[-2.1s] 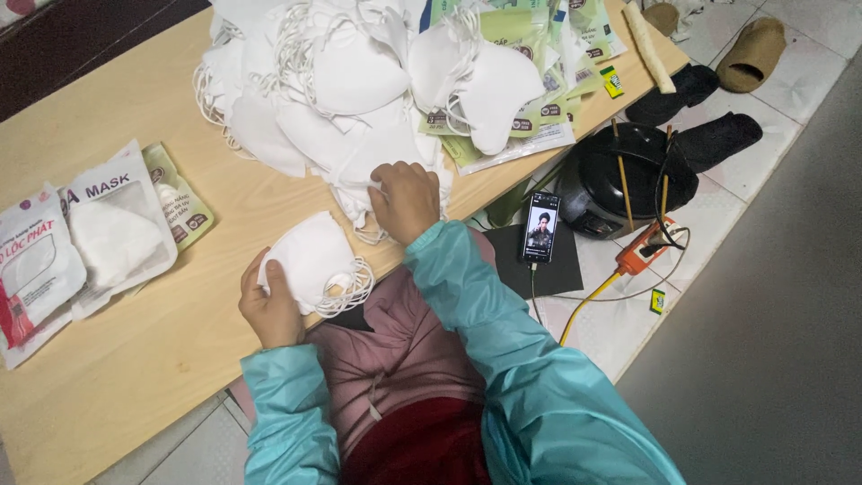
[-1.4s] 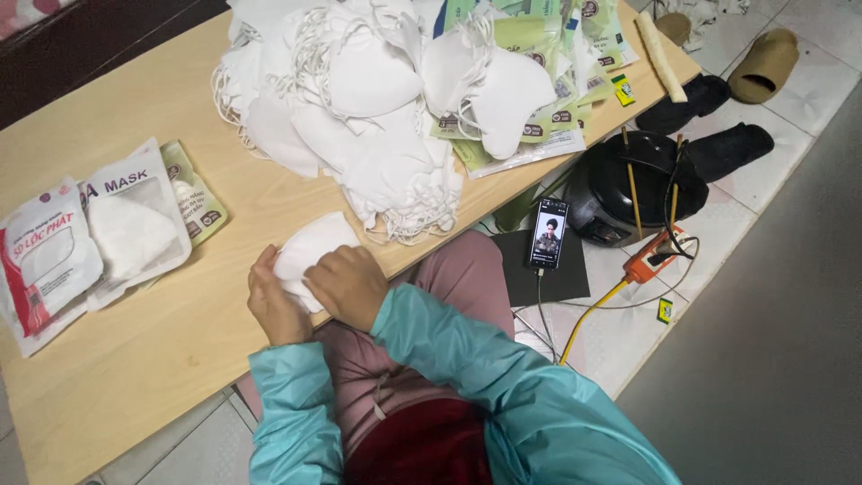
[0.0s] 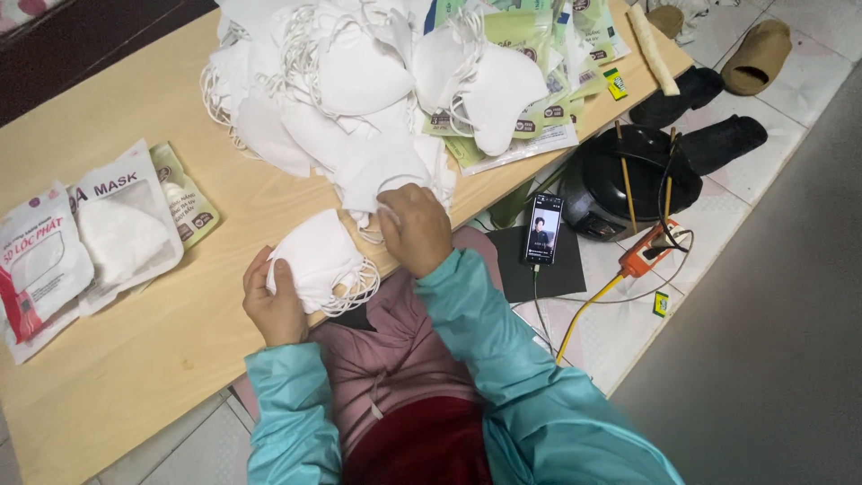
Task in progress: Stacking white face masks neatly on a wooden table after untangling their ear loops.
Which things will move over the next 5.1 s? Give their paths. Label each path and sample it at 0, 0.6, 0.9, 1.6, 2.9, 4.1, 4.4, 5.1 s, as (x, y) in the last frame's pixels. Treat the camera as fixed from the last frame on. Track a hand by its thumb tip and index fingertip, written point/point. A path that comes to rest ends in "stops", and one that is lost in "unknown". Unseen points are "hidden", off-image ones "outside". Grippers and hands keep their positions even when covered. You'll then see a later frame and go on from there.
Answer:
white face mask: (379, 178) (367, 192) (313, 252) hidden hidden hidden hidden hidden
white face mask: hidden hidden hidden (375, 169) (376, 174) (308, 252) hidden hidden
left hand: (282, 263)/(282, 263) (281, 265)/(269, 255) (254, 267)/(274, 252) (283, 263)/(284, 263) (284, 264)/(284, 262) (251, 270)/(271, 253) (278, 263)/(280, 258) (276, 263)/(279, 258)
right hand: (383, 213)/(379, 198) (383, 215)/(377, 200) (320, 286)/(316, 275) (379, 197)/(377, 188) (369, 203)/(370, 199) (309, 279)/(307, 267) (323, 236)/(328, 217) (381, 179)/(379, 171)

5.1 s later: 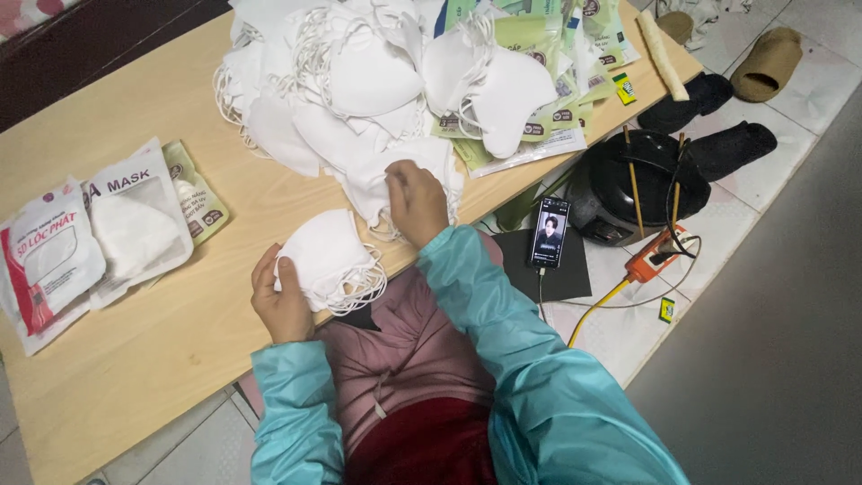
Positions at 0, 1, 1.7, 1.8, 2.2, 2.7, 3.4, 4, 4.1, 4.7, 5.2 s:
stack of white face masks: (330, 260) (332, 260) (330, 260) (330, 261) (326, 263) (329, 270) (329, 264) (319, 262) (315, 256) (322, 246) (293, 270)
stack of white face masks: hidden hidden hidden hidden hidden hidden hidden hidden hidden (282, 311) (244, 315)
white face mask: (384, 175) (385, 176) (386, 171) (385, 171) (387, 179) (326, 251) (326, 256) hidden hidden hidden hidden
left hand: (284, 259)/(287, 254) (285, 259)/(288, 254) (285, 259)/(288, 254) (286, 260)/(289, 255) (286, 259)/(289, 255) (285, 258)/(289, 254) (283, 260)/(287, 254) (262, 270)/(279, 270) (254, 278)/(279, 274) (249, 320)/(241, 302) (218, 335)/(209, 322)
right hand: (390, 177)/(388, 169) (375, 219)/(370, 194) (377, 204)/(375, 202) (377, 203)/(376, 202) (381, 176)/(380, 172) (336, 214)/(332, 203) (358, 262)/(347, 232) (325, 252)/(317, 244) (320, 260)/(321, 250) (318, 256)/(319, 243) (315, 281)/(318, 230)

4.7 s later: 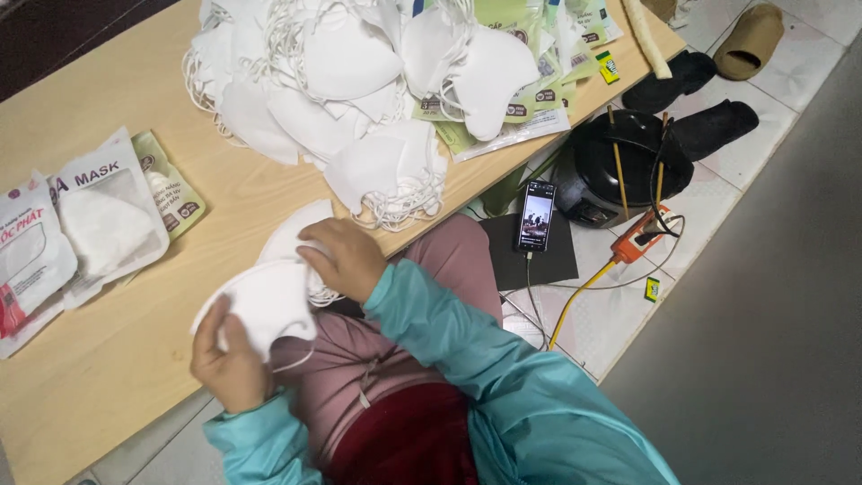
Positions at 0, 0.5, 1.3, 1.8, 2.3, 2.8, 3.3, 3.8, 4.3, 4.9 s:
stack of white face masks: (299, 240) (271, 266) (321, 169) (361, 162) (339, 123) stops
stack of white face masks: (265, 307) (226, 313) (240, 308) (291, 269) (298, 257) (291, 256) (306, 259) (298, 263) (297, 261) (305, 260)
white face mask: hidden hidden hidden hidden hidden hidden (356, 159) (303, 197) (295, 254) hidden
left hand: (231, 318)/(221, 300) (200, 335)/(190, 322) (213, 325)/(204, 312) (265, 278)/(259, 263) (270, 255)/(267, 243) (272, 255)/(273, 250) (277, 261)/(276, 247) (242, 253)/(269, 239) (263, 257)/(261, 248) (270, 264)/(269, 249)
right hand: (299, 250)/(300, 237) (299, 275)/(300, 223) (331, 185)/(350, 115) (374, 170)/(381, 136) (369, 162)/(369, 155) (304, 269)/(304, 263) (382, 180)/(382, 174) (329, 217)/(338, 219) (327, 223)/(325, 215) (357, 162)/(356, 154)

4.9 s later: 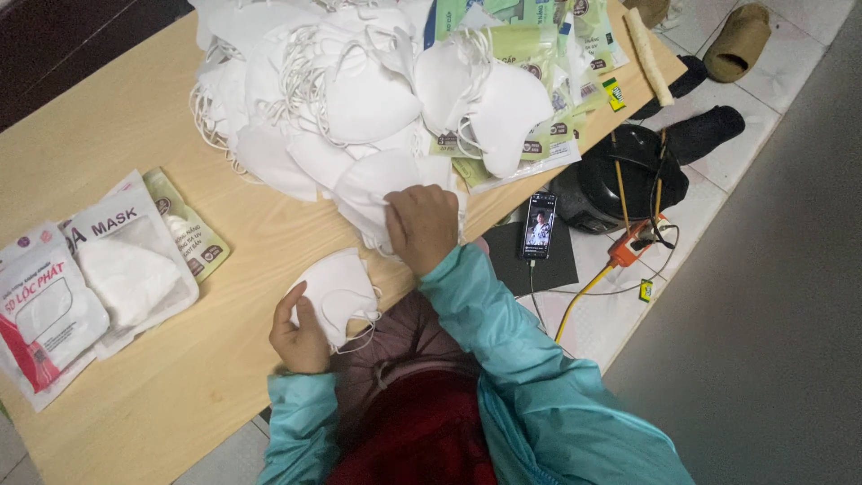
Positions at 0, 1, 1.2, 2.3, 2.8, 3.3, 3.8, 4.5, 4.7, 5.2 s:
white face mask: (377, 187) (337, 286) hidden hidden hidden hidden hidden hidden hidden hidden
white face mask: hidden (378, 195) (378, 197) (327, 292) hidden hidden hidden hidden hidden hidden
white face mask: hidden hidden hidden (382, 209) (378, 213) (331, 293) hidden hidden hidden hidden
left hand: (303, 301)/(301, 287) (305, 298)/(301, 286) (304, 298)/(300, 286) (305, 294)/(298, 285) (305, 299)/(289, 285) (285, 297)/(303, 288) (308, 299)/(305, 291) stops
right hand: (389, 208)/(387, 198) (396, 225)/(397, 215) (400, 222)/(400, 223) (359, 293)/(348, 283) (386, 253)/(380, 238) (345, 316)/(335, 311) (388, 236)/(376, 217) (395, 222)/(391, 215) (400, 226)/(394, 213) (405, 228)/(398, 214)

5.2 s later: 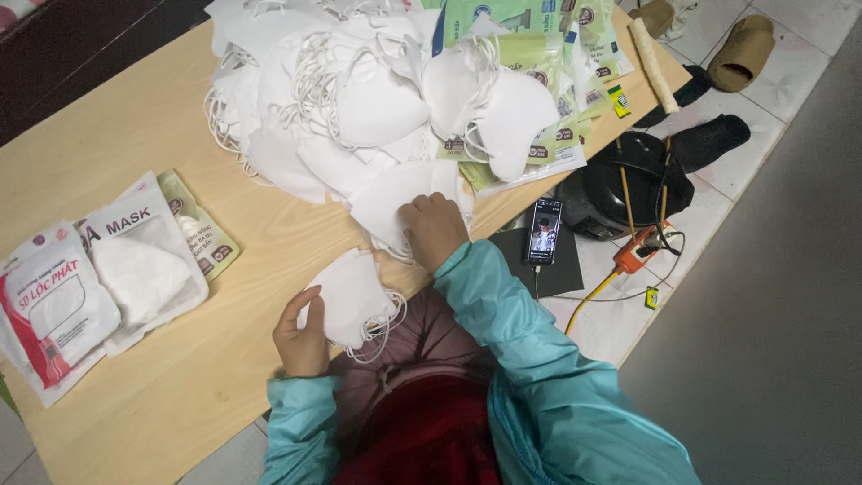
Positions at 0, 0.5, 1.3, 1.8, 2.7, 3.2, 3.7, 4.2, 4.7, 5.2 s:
white face mask: (388, 202) (378, 205) (347, 291) hidden hidden hidden hidden hidden hidden hidden
white face mask: hidden hidden hidden (387, 198) (336, 291) hidden hidden hidden hidden hidden
left hand: (316, 299)/(315, 291) (315, 297)/(314, 290) (317, 299)/(309, 289) (316, 299)/(306, 287) (312, 295)/(307, 287) (306, 295)/(306, 289) (295, 296)/(304, 287) (310, 293)/(308, 291) (312, 295)/(308, 291) (314, 297)/(296, 284)
right hand: (411, 231)/(404, 217) (387, 238)/(383, 227) (373, 263)/(371, 252) (401, 222)/(398, 215) (364, 289)/(358, 282) (369, 279)/(362, 265) (370, 261)/(364, 253) (361, 264)/(357, 252) (392, 225)/(389, 213) (392, 221)/(388, 204)

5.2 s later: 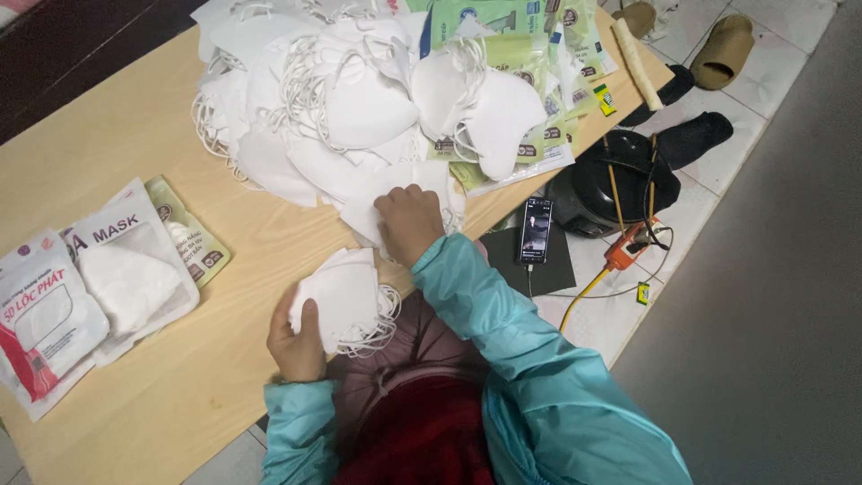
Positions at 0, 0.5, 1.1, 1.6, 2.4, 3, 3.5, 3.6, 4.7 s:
stack of white face masks: (342, 300) (343, 301) (331, 302) (316, 310) (305, 332) (308, 326) (311, 327) (314, 326) (273, 313)
white face mask: (377, 202) (376, 201) (327, 294) hidden hidden hidden hidden hidden hidden
left hand: (307, 301)/(289, 288) (312, 301)/(307, 291) (281, 308)/(298, 293) (283, 305)/(281, 297) (322, 362)/(286, 304) (325, 350)/(282, 312) (335, 338)/(310, 303) (327, 339)/(298, 302) (273, 318)/(268, 298)
right hand: (384, 223)/(380, 207) (388, 215)/(379, 207) (339, 301)/(335, 292) (356, 307)/(329, 274) (328, 353)/(316, 290) (324, 334)/(320, 303) (327, 329)/(328, 320) (325, 327)/(327, 320) (381, 303)/(383, 282)

